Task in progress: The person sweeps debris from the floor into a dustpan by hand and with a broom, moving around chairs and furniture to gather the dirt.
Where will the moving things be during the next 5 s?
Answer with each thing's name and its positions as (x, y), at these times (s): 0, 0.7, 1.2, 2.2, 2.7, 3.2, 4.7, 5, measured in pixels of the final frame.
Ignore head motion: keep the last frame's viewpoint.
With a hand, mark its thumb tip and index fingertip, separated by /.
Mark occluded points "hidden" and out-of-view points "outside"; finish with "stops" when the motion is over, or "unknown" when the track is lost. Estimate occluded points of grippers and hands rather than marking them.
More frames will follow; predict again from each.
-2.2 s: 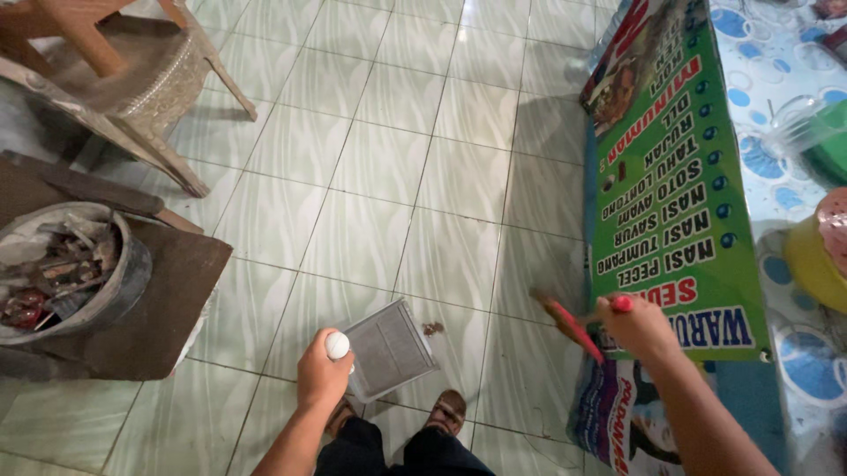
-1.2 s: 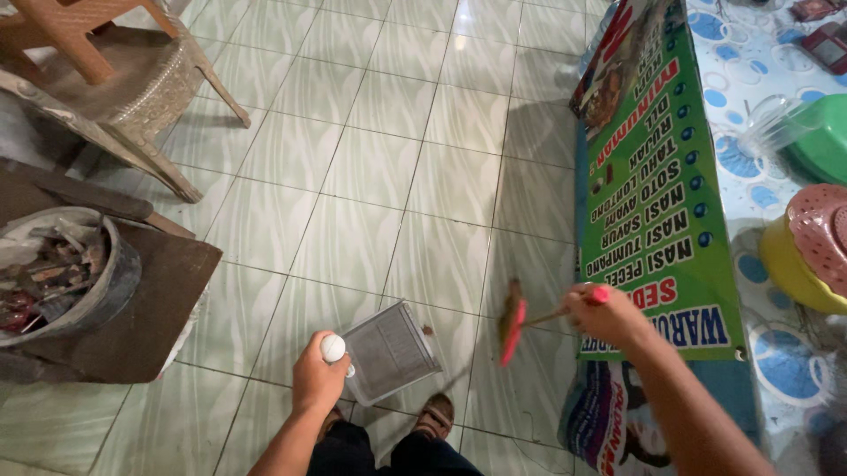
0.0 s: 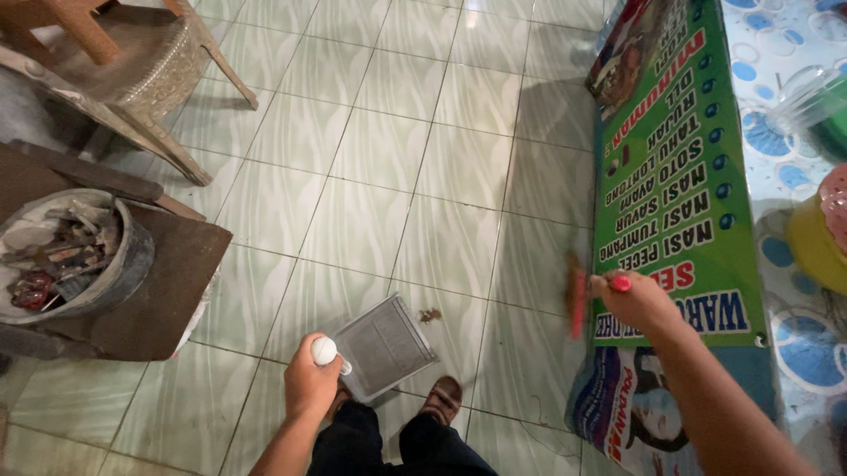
gray long-handled dustpan: (383, 349) (368, 357) (369, 349) (341, 344) (308, 355) (297, 359) (325, 442) (301, 450)
broom with red trim: (588, 292) (519, 310) (586, 293) (485, 281) (421, 315) (474, 261) (433, 309) (426, 302)
left hand: (337, 355)/(323, 337) (328, 361)/(314, 344) (323, 362)/(306, 346) (303, 354)/(289, 341) (277, 364)/(264, 350) (269, 370)/(254, 357) (290, 475)/(264, 475) outside
right hand: (597, 279)/(601, 289) (540, 313)/(539, 314) (572, 318)/(575, 311) (482, 315)/(483, 309) (437, 333)/(445, 329) (488, 271)/(492, 266) (490, 328)/(485, 327) (471, 267)/(468, 282)

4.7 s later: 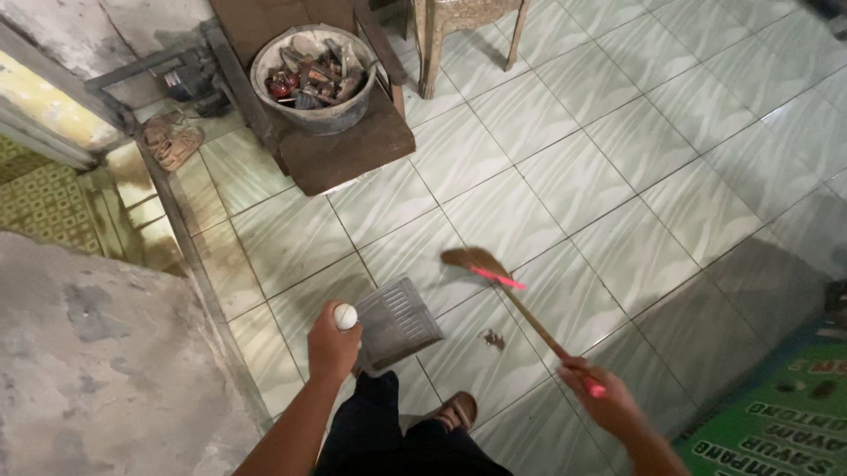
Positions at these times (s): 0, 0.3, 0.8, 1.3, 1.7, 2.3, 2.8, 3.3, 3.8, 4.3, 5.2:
gray long-handled dustpan: (393, 325) (372, 315) (338, 264) (317, 246) (325, 211) (337, 189) (345, 182) (336, 176) (350, 189) (342, 201) (334, 203)
broom with red trim: (532, 321) (539, 309) (492, 276) (481, 233) (445, 139) (476, 163) (432, 127) (463, 139) (411, 150) (440, 146) (418, 140)
left hand: (357, 322)/(345, 305) (338, 307)/(327, 294) (307, 263)/(297, 251) (283, 237)/(270, 223) (292, 209)/(274, 195) (303, 194)/(288, 179) (312, 190)/(296, 178) (316, 186)/(304, 173) (316, 199)/(302, 186) (307, 217)/(291, 207) (299, 221)/(285, 211)
right hand: (567, 378)/(560, 374) (605, 318)/(587, 327) (525, 264)/(518, 269) (512, 200)/(507, 210) (483, 137)/(483, 139) (524, 160)/(519, 165) (461, 152)/(459, 147) (504, 130)/(501, 138) (445, 167)/(442, 166) (480, 144)/(476, 147) (454, 131)/(452, 136)

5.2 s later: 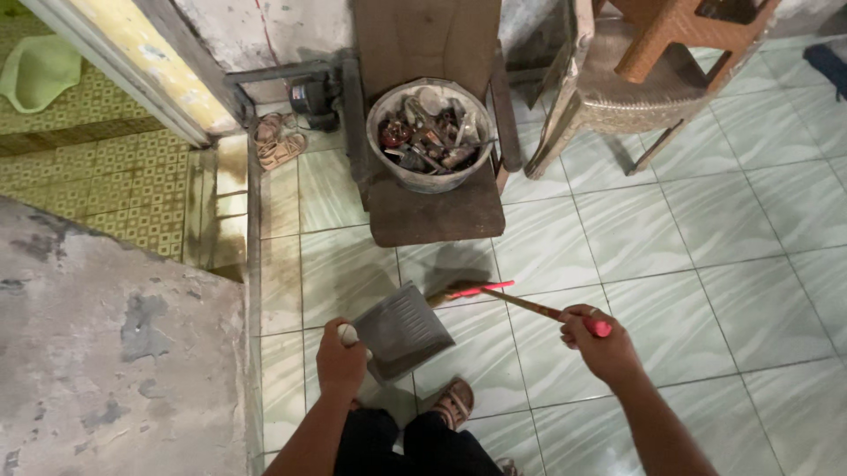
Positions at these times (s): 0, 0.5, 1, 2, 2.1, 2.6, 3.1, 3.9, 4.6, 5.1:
gray long-handled dustpan: (402, 333) (355, 334) (290, 330) (233, 245) (234, 236) (230, 185) (248, 196) stops
broom with red trim: (521, 303) (421, 254) (340, 230) (277, 147) (278, 137) (278, 111) (270, 118) (267, 122) (247, 108) (271, 119)
left hand: (358, 343)/(348, 322) (302, 343)/(285, 326) (246, 324)/(231, 309) (192, 254)/(178, 243) (194, 243)/(180, 234) (206, 203)/(190, 190) (222, 208)/(210, 197) stops
right hand: (569, 318)/(563, 316) (470, 245)/(465, 252) (392, 204)/(393, 214) (322, 134)/(323, 142) (321, 124)/(323, 134) (298, 116)/(303, 121) (295, 131)/(298, 132) (301, 144)/(300, 142) (267, 130)/(269, 129) (300, 118)/(301, 122)

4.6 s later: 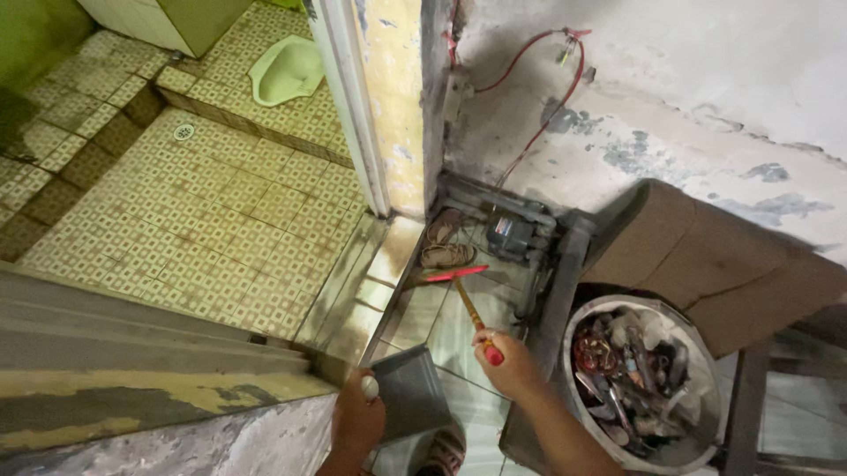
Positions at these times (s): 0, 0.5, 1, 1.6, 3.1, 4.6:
gray long-handled dustpan: (408, 395) (412, 398) (409, 404) (409, 402) (418, 340) (402, 374)
broom with red trim: (468, 305) (491, 344) (463, 322) (512, 337) (485, 334) (504, 305)
left hand: (369, 404)/(368, 380) (375, 401)/(370, 378) (374, 407)/(370, 381) (377, 404)/(372, 378) (395, 339)/(398, 315) (364, 356)/(354, 333)
right hand: (477, 349)/(477, 342) (528, 373)/(523, 370) (468, 368)/(471, 365) (556, 358)/(551, 353) (498, 390)/(493, 381) (501, 338)/(503, 336)

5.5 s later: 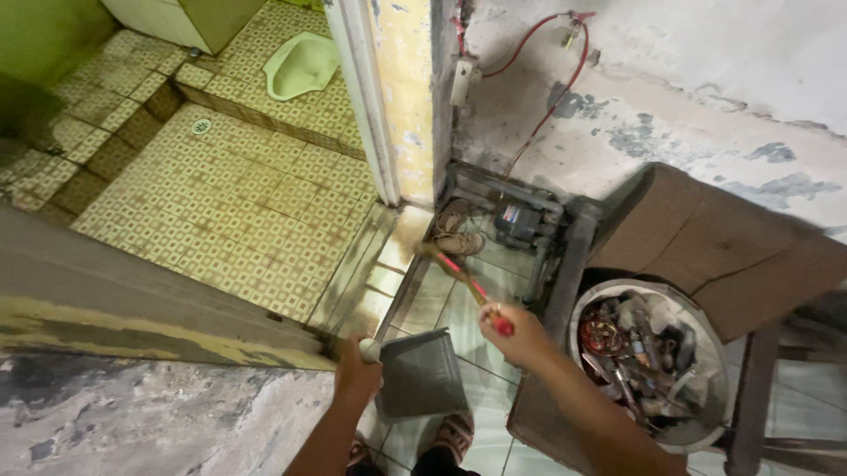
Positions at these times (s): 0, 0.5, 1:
gray long-handled dustpan: (418, 376) (414, 382) (416, 358)
broom with red trim: (472, 288) (475, 304) (494, 332)
right hand: (482, 327)/(482, 323) (489, 324)/(489, 330) (527, 338)/(522, 339)

